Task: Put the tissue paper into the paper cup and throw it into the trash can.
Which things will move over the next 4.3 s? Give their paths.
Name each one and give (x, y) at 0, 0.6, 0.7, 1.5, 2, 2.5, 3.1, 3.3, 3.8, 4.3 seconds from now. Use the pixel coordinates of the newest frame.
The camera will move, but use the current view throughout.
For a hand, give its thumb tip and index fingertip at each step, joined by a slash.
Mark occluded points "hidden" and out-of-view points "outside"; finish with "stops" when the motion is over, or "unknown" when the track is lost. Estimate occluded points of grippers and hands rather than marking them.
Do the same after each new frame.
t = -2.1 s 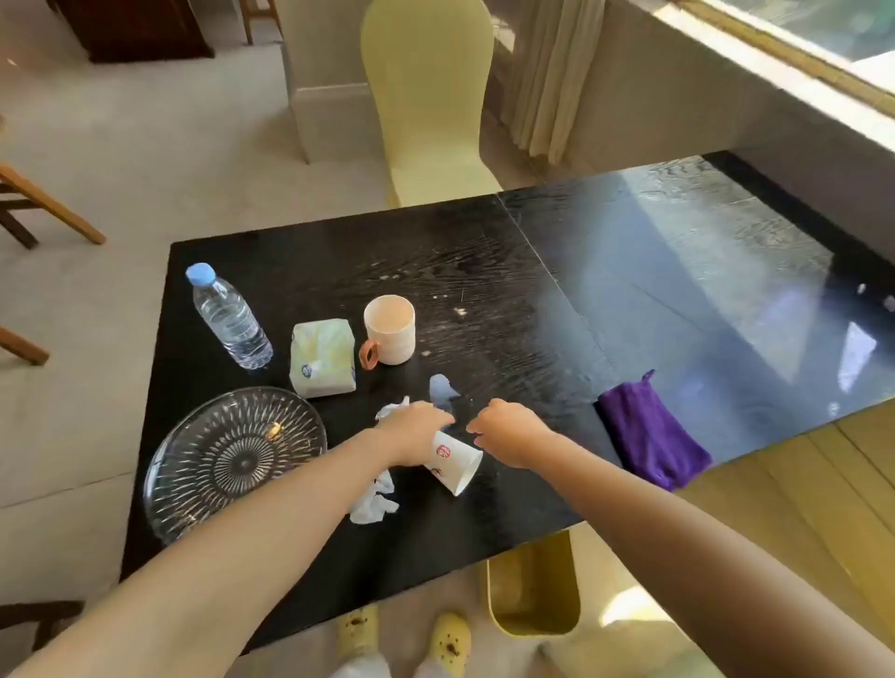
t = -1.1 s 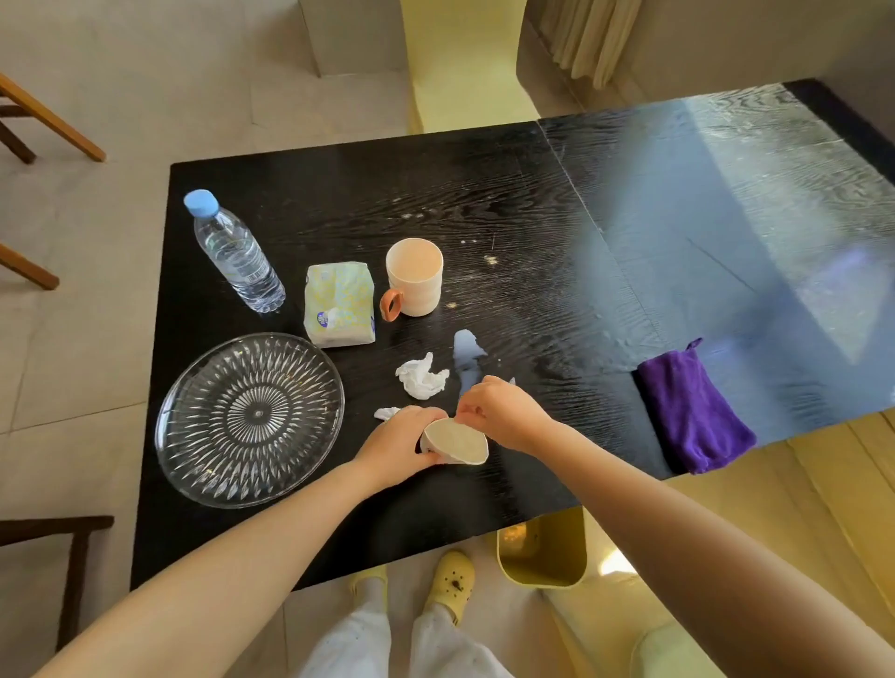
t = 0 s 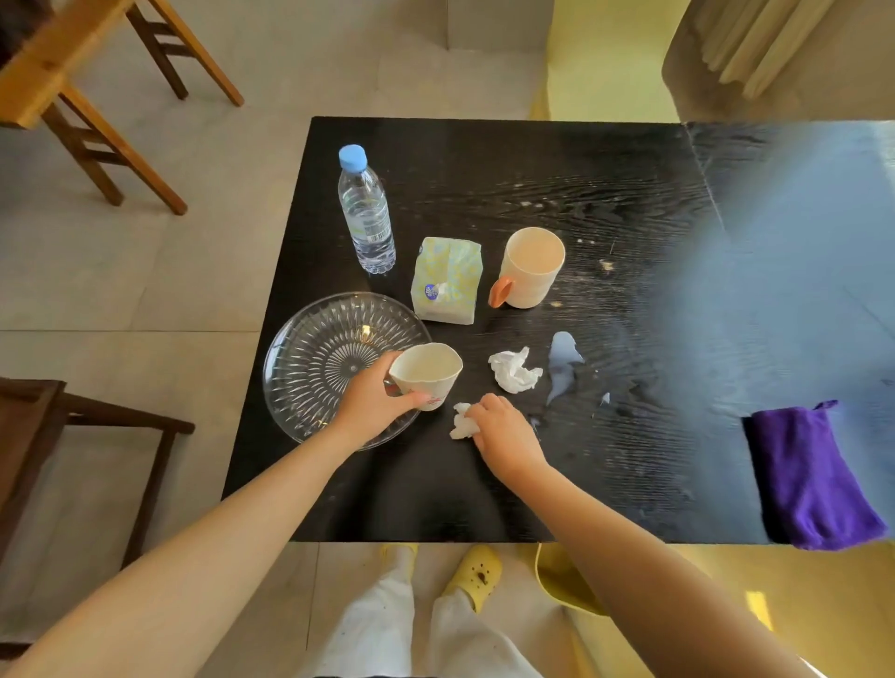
white paper cup: (427, 375) (440, 382) (440, 381) (490, 391) (545, 428) (672, 614) (609, 594) (579, 573) (547, 553) (547, 553)
crumpled white tissue: (513, 370) (506, 364) (505, 368) (505, 380) (559, 409) hidden hidden hidden hidden hidden
left hand: (429, 392)/(412, 353) (440, 402)/(427, 359) (441, 402)/(427, 359) (484, 401)/(493, 367) (543, 429)/(554, 399) (639, 586)/(647, 551) (614, 534)/(642, 507) (611, 522)/(643, 507) (616, 524)/(644, 507) (636, 568)/(653, 512)
right hand: (478, 425)/(469, 415) (509, 391)/(509, 369) (525, 392)/(516, 370) (511, 377)/(505, 361) (572, 436)/(568, 415) (705, 634)/(702, 628) (627, 602)/(623, 591) (594, 577)/(593, 569) (557, 571)/(571, 560) (599, 599)/(615, 596)

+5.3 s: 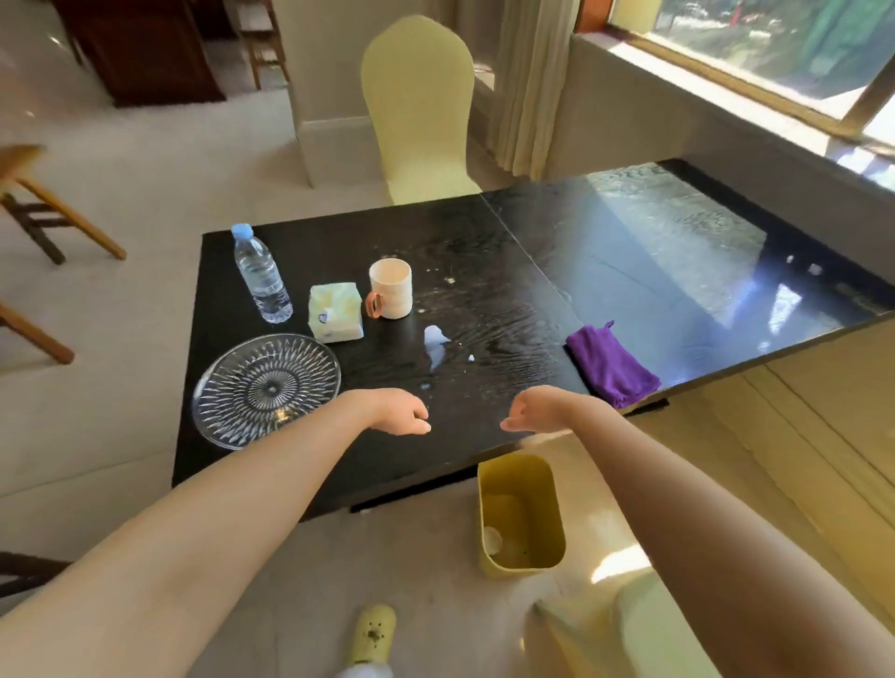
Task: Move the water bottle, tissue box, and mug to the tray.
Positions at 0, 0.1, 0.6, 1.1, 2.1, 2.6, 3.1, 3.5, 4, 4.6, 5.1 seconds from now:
round clear glass tray: (266, 390) (266, 390) (266, 390) (278, 399) (286, 377) (335, 335) (365, 299) (463, 234) (567, 238) (584, 282) (576, 279)
water bottle with blue cap: (262, 277) (262, 277) (262, 277) (262, 277) (262, 277) (269, 277) (273, 255) (350, 163) (489, 186) (525, 223) (526, 219)
left hand: (429, 426)/(426, 415) (398, 426)/(397, 412) (291, 370)/(296, 359) (246, 380)/(237, 362) (237, 315)/(219, 306) (279, 259)/(259, 245) (283, 240)/(269, 221) (364, 147)/(361, 138) (507, 162)/(492, 155) (544, 207)/(526, 196) (544, 205)/(525, 192)
right hand: (500, 421)/(517, 421) (474, 403)/(499, 413) (358, 340)/(376, 348) (337, 366)/(354, 374) (339, 342)/(337, 340) (388, 310)/(384, 309) (420, 286)/(416, 285) (520, 237)/(516, 234) (616, 253)/(612, 247) (602, 308)/(604, 305) (583, 308)/(582, 315)

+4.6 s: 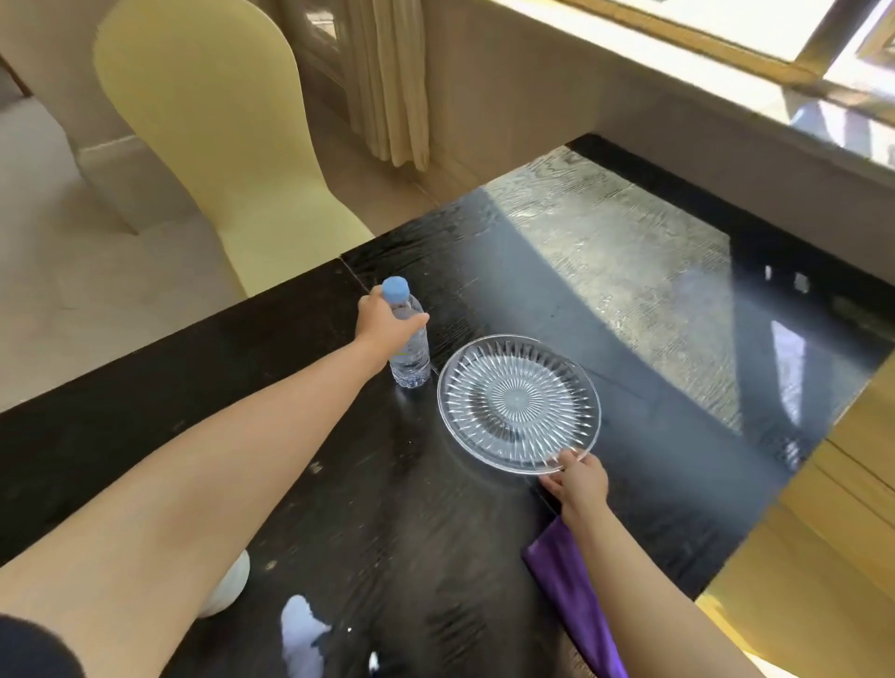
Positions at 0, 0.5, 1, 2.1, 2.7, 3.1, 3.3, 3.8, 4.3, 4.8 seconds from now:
green-yellow tissue pack: (71, 668) (71, 668) (71, 668) (85, 658) (97, 639) (94, 642) (100, 609) (310, 484) (469, 411) (484, 396)
cream mug with orange handle: (228, 584) (228, 584) (228, 584) (187, 567) (197, 556) (254, 477) (292, 456) (432, 425) (553, 379) (552, 381)
left hand: (427, 317)/(393, 294) (426, 315)/(389, 287) (367, 359)/(347, 353) outside/(47, 650) (159, 668)/(62, 638) (117, 663)/(61, 630) (118, 626)/(69, 601) (322, 506)/(287, 464) (477, 424)/(448, 396) (477, 394)/(463, 372)
right hand: (558, 457)/(559, 448) (529, 461)/(530, 460) (491, 444)/(501, 447) outside (192, 611)/(191, 648) (255, 531)/(264, 568) (296, 509)/(297, 548) (448, 473)/(445, 507) (564, 419)/(555, 446) (556, 409)/(546, 433)

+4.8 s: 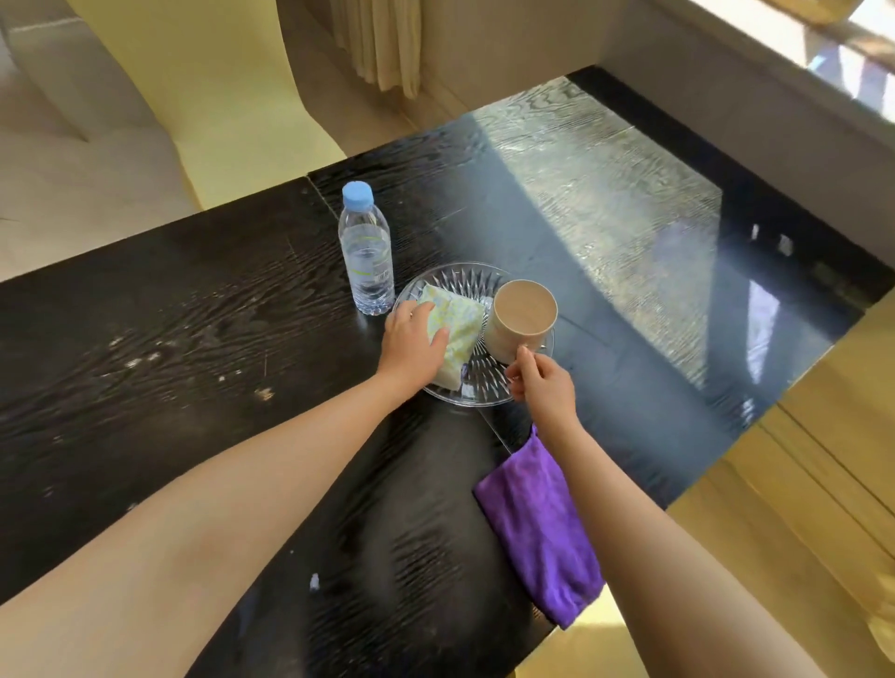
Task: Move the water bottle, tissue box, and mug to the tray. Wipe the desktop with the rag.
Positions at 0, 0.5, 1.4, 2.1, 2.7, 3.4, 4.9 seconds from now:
purple rag: (538, 528) (548, 536) (379, 574) outside outside outside outside
left hand: (440, 328)/(428, 305) (512, 475)/(498, 452) (415, 535)/(421, 495) outside outside outside/(170, 662) (120, 614)/(101, 562)
right hand: (520, 349)/(508, 372) (534, 450)/(541, 447) (417, 460)/(416, 466) outside outside (280, 671)/(287, 659) outside/(224, 602)

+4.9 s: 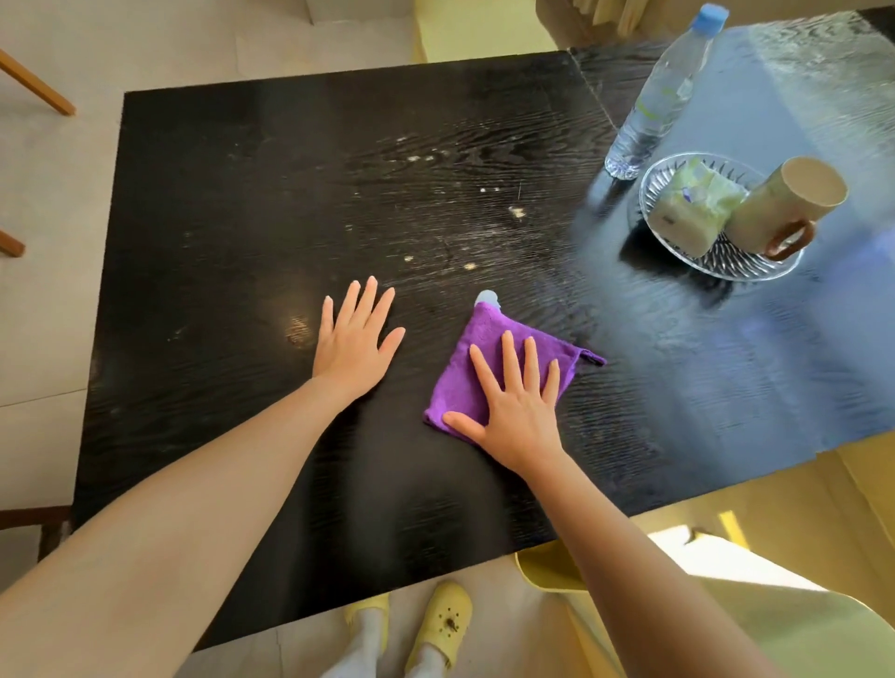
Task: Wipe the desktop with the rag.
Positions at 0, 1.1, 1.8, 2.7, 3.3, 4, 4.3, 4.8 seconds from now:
purple rag: (501, 372) (500, 296) (498, 346) (538, 320) (489, 407) (488, 304) (473, 239) (453, 314)
right hand: (446, 413)/(475, 347) (466, 289)/(474, 271) (466, 368)/(473, 329) (536, 293)/(529, 313) (452, 445)/(448, 405) (462, 322)/(459, 288) (447, 247)/(447, 226) (430, 341)/(423, 317)

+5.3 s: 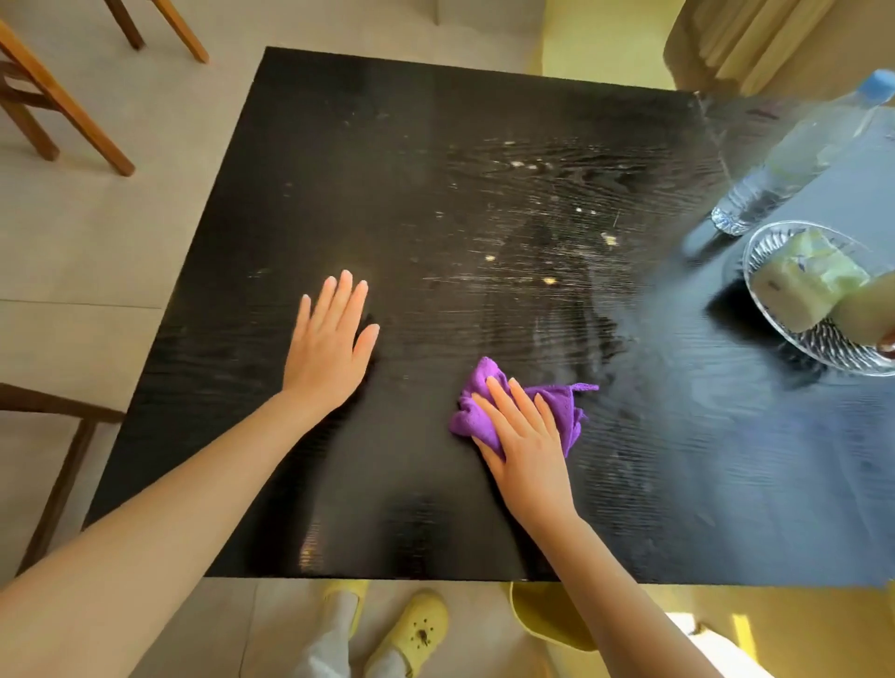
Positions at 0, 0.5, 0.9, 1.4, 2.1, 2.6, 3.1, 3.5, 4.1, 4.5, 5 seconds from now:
purple rag: (517, 412) (418, 293) (375, 265) (414, 411) (450, 448) (695, 452) outside outside (869, 499) (872, 509) (883, 518)
left hand: (372, 324)/(358, 280) (303, 339)/(287, 299) (302, 339)/(290, 301) (346, 347)/(340, 333) (464, 399)/(486, 398) (608, 381)/(609, 372) outside outside (778, 469)/(771, 469) (781, 526)/(780, 516) (768, 583)/(807, 576)
right hand: (475, 434)/(474, 397) (379, 308)/(381, 279) (339, 285)/(338, 258) (364, 423)/(386, 367) (496, 425)/(507, 328) (777, 453)/(798, 468) outside outside outside/(893, 567) outside outside

